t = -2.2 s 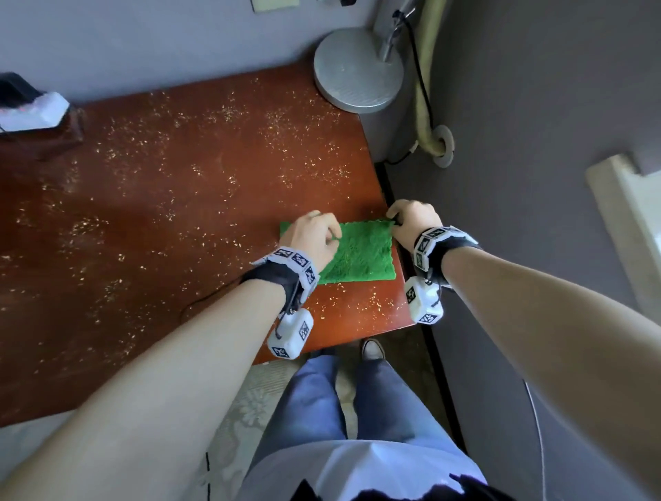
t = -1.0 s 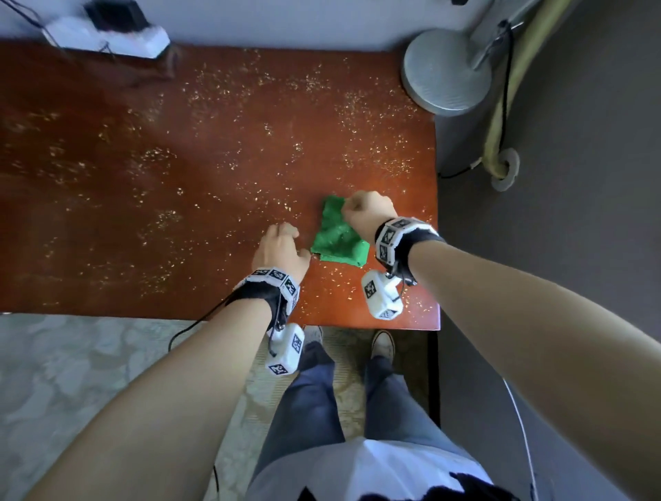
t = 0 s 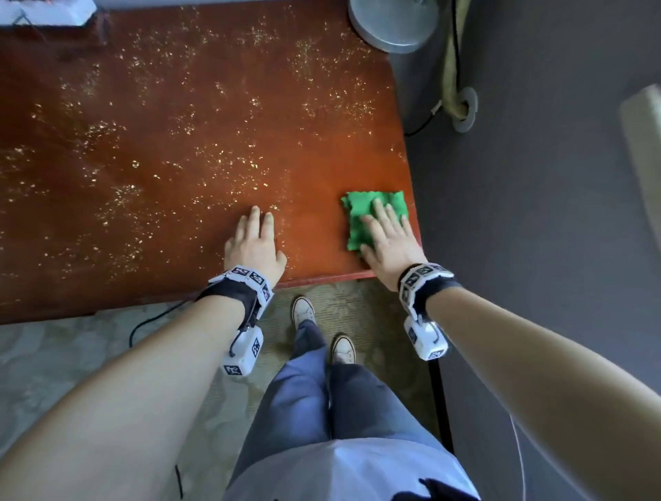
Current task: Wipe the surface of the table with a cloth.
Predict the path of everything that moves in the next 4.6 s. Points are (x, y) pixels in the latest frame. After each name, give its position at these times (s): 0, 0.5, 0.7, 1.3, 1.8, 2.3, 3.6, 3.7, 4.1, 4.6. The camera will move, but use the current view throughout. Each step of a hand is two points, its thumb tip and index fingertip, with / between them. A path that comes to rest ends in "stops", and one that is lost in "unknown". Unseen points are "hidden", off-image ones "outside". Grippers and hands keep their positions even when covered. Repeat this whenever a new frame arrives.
green cloth: (375, 218) (346, 237) (398, 213) (344, 181) (356, 155) (372, 86) (325, 131) (331, 120) (367, 91) (355, 44)
left hand: (278, 250)/(265, 212) (278, 257)/(269, 223) (272, 255)/(268, 223) (210, 217)/(203, 189) (214, 189)/(213, 160) (258, 127)/(251, 101) (258, 125)/(255, 98) (254, 118)/(254, 93) (247, 111)/(248, 86) (247, 108)/(248, 87)
right hand: (364, 246)/(365, 215) (334, 283)/(331, 240) (365, 241)/(381, 206) (308, 202)/(332, 168) (327, 173)/(344, 145) (345, 106)/(357, 77) (299, 165)/(309, 128) (311, 153)/(313, 115) (359, 117)/(359, 88) (364, 61)/(362, 41)

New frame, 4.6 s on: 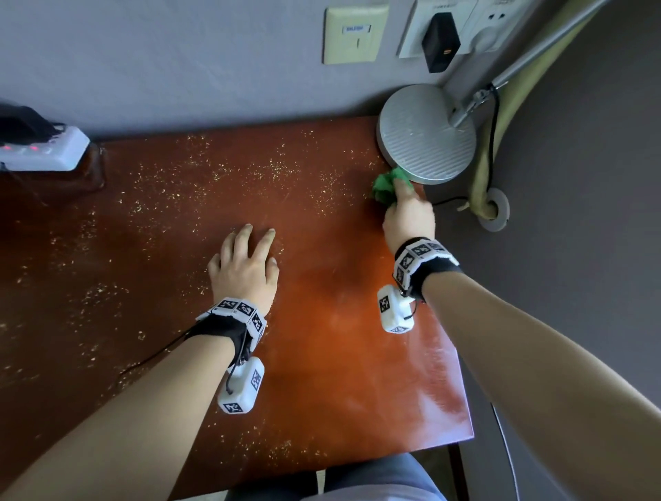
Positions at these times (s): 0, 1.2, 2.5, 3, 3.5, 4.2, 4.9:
green cloth: (390, 186) (318, 172) (409, 262) (267, 261) (226, 259) (271, 134) (136, 168)
left hand: (270, 262)/(270, 234) (255, 244)/(262, 220) (215, 273)/(209, 247) (170, 288)/(166, 257) (168, 310)/(157, 279) (93, 260)/(85, 232) (74, 261)/(81, 235)
right hand: (402, 208)/(397, 181) (333, 196)/(306, 157) (396, 281)/(405, 247) (270, 287)/(247, 250) (213, 285)/(201, 249) (245, 146)/(264, 116) (125, 204)/(117, 160)

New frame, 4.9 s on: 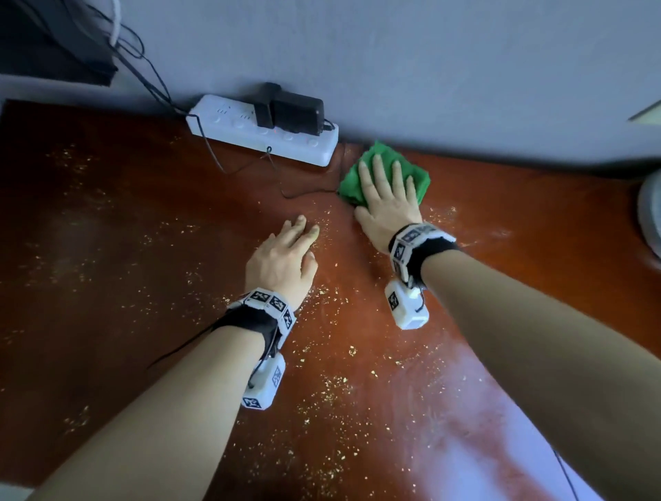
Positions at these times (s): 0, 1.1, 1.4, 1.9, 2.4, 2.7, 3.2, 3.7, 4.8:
green cloth: (383, 178) (578, 302) (498, 211) (504, 308) (274, 380) (399, 356) (372, 275) (379, 256) (365, 163)
thin black adapter cable: (285, 195) (285, 195) (285, 195) (285, 195) (285, 195) (285, 195) (285, 195) (295, 192) (286, 131)
left hand: (305, 255)/(314, 229) (352, 319)/(335, 284) (334, 330)/(334, 290) (284, 352)/(288, 316) (173, 400)/(187, 361) (168, 388)/(177, 347) (220, 262)/(227, 235) (289, 229)/(295, 198) (273, 168)/(295, 141)
right hand: (360, 210)/(364, 165) (526, 313)/(572, 283) (453, 227)/(484, 193) (466, 324)/(480, 285) (249, 409)/(259, 355) (346, 350)/(389, 324) (333, 295)/(365, 256) (336, 268)/(375, 236) (331, 186)/(340, 146)

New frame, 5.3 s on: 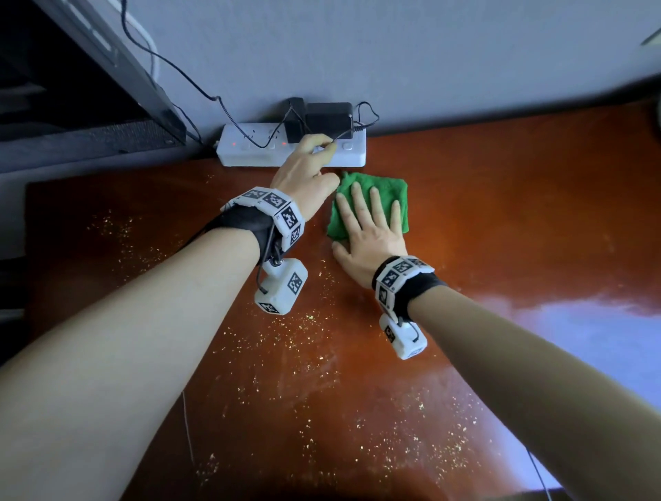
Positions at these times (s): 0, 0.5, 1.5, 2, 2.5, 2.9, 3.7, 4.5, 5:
green cloth: (370, 207) (337, 193) (393, 247) (337, 207) (221, 232) (283, 228) (57, 213) (47, 233) (37, 362)
thin black adapter cable: (328, 143) (323, 152) (319, 165) stops
left hand: (331, 179)/(338, 153) (322, 182)/(332, 163) (233, 350)/(223, 317) (172, 337)/(174, 305) (157, 307)/(158, 276) (123, 303)/(119, 272) (38, 342)/(43, 309) (84, 248)/(69, 212) (74, 381)/(65, 336)
right hand: (333, 242)/(342, 194) (301, 229)/(302, 187) (350, 265)/(369, 226) (305, 224)/(328, 187) (191, 279)/(193, 227) (243, 250)/(266, 205) (35, 259)/(32, 212) (176, 250)/(175, 209) (184, 306)/(182, 264)

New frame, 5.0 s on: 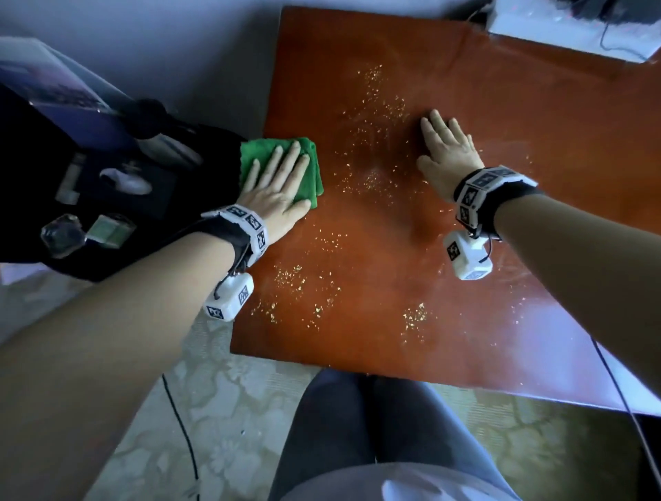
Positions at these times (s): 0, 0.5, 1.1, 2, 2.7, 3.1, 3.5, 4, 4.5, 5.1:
green cloth: (280, 171) (268, 294) (361, 336) (587, 341) outside outside outside outside outside (590, 270)
left hand: (306, 200)/(304, 156) (301, 318)/(287, 273) (394, 369)/(387, 320) (620, 390)/(610, 335) (524, 383)/(504, 330) (566, 393)/(536, 335) (618, 403)/(595, 344) (659, 417)/(655, 365) (550, 380)/(554, 337) (404, 319)/(391, 279)
right hand: (422, 159)/(427, 119) (432, 252)/(437, 209) (511, 340)/(531, 298) outside/(659, 302) (591, 406)/(616, 363) outside outside outside outside (550, 297)/(572, 252)

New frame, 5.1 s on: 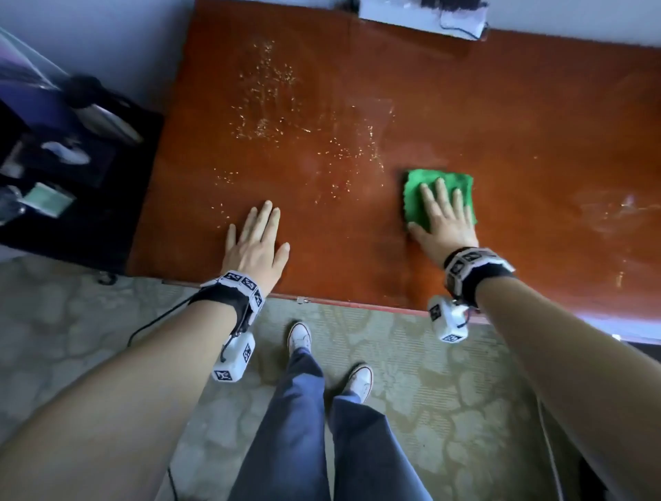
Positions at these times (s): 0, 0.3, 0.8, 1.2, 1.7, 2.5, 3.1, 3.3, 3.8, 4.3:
green cloth: (439, 199) (375, 174) (392, 138) (286, 103) (238, 75) (396, 137) (545, 196) (630, 234) (559, 219) (592, 307)
left hand: (284, 242)/(274, 209) (244, 207)/(228, 177) (227, 179)/(210, 147) (222, 152)/(206, 123) (224, 142)/(210, 113) (266, 154)/(263, 121) (404, 217)/(401, 186) (422, 232)/(420, 201) (416, 266)/(415, 241) (508, 281)/(510, 285)
right hand: (412, 225)/(426, 186) (346, 198)/(362, 162) (359, 154)/(382, 129) (273, 131)/(273, 98) (227, 108)/(217, 80) (373, 165)/(382, 130) (520, 217)/(533, 185) (588, 233)/(616, 215) (575, 231)/(574, 218) (635, 289)/(633, 300)

